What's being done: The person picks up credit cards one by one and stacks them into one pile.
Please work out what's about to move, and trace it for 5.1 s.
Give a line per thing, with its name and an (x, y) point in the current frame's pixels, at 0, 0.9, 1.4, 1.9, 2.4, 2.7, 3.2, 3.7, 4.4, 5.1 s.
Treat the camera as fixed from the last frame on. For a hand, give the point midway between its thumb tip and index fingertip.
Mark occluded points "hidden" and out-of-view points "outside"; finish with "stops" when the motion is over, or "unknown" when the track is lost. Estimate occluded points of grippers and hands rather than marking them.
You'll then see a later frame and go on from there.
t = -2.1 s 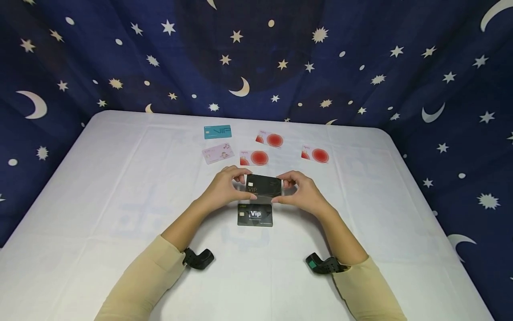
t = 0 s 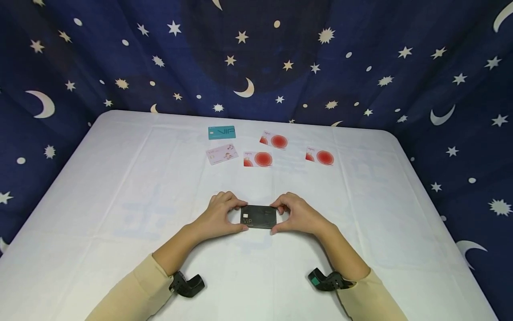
left hand: (256, 218) (255, 218) (255, 218) (255, 211) (251, 197) (248, 186) (247, 173) (250, 163) (252, 155) (256, 158)
right hand: (280, 223) (280, 222) (281, 222) (282, 217) (282, 204) (283, 194) (283, 177) (283, 167) (279, 158) (276, 159)

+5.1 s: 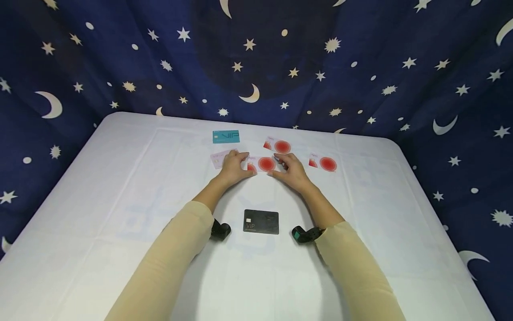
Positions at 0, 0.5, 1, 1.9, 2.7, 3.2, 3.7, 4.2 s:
white card with red circle: (261, 164) (262, 164) (261, 166) (261, 165) (263, 170) (264, 176) (264, 181) (265, 187)
left hand: (260, 163) (260, 162) (259, 164) (259, 162) (262, 169) (262, 177) (263, 182) (263, 188)
right hand: (280, 164) (282, 165) (281, 165) (281, 164) (281, 170) (282, 179) (284, 185) (286, 191)

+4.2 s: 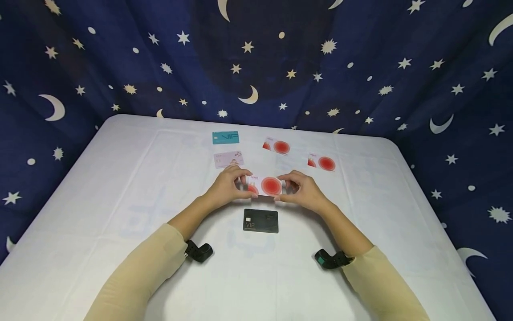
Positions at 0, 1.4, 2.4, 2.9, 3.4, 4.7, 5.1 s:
white card with red circle: (264, 185) (264, 206) (262, 216) stops
left hand: (262, 187) (259, 210) (258, 218) stops
right hand: (285, 191) (286, 213) (284, 222) stops

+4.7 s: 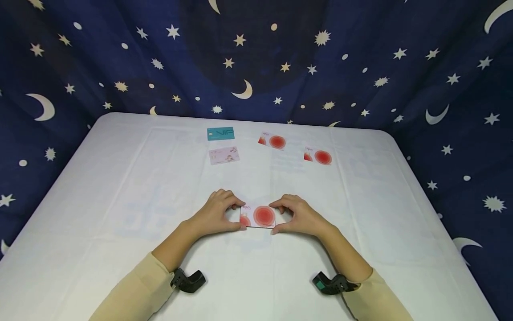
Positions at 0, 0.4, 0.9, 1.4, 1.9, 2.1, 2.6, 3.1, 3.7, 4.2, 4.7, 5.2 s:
left hand: (252, 218) (253, 218) (252, 218) (252, 218) (254, 213) (253, 209) (249, 197) (241, 185) (230, 166) (222, 152) stops
right hand: (280, 222) (280, 221) (281, 221) (280, 222) (282, 216) (281, 211) (279, 198) (278, 182) (267, 166) (259, 156) (251, 149) (246, 151)

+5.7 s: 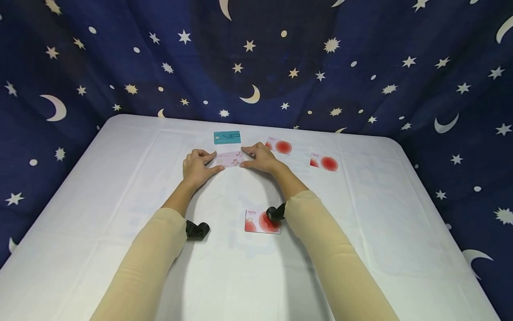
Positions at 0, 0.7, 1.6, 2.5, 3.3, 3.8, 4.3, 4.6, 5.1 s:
pink floral card: (230, 160) (231, 159) (231, 162) (232, 161) (234, 163) (236, 165) (240, 169) (241, 170) (244, 173)
left hand: (226, 159) (228, 159) (229, 160) (229, 160) (231, 162) (233, 166) (237, 172) (239, 171) (242, 176)
right hand: (249, 156) (252, 158) (250, 162) (248, 162) (250, 163) (253, 167) (257, 172) (260, 172) (264, 176)

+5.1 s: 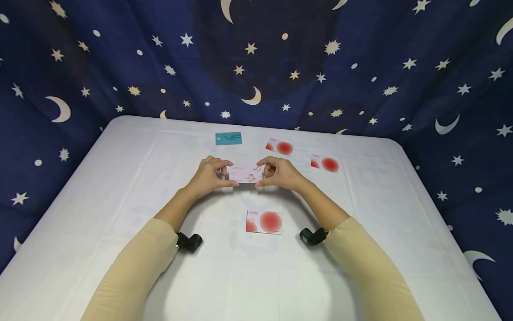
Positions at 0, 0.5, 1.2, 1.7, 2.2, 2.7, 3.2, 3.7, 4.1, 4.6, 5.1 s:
pink floral card: (245, 174) (251, 178) (257, 190) (263, 202) (267, 212) (265, 217) (265, 220) stops
left hand: (243, 177) (247, 181) (253, 194) (258, 205) (263, 215) (261, 222) stops
right hand: (265, 176) (271, 181) (279, 195) (284, 207) (288, 218) (285, 223) stops

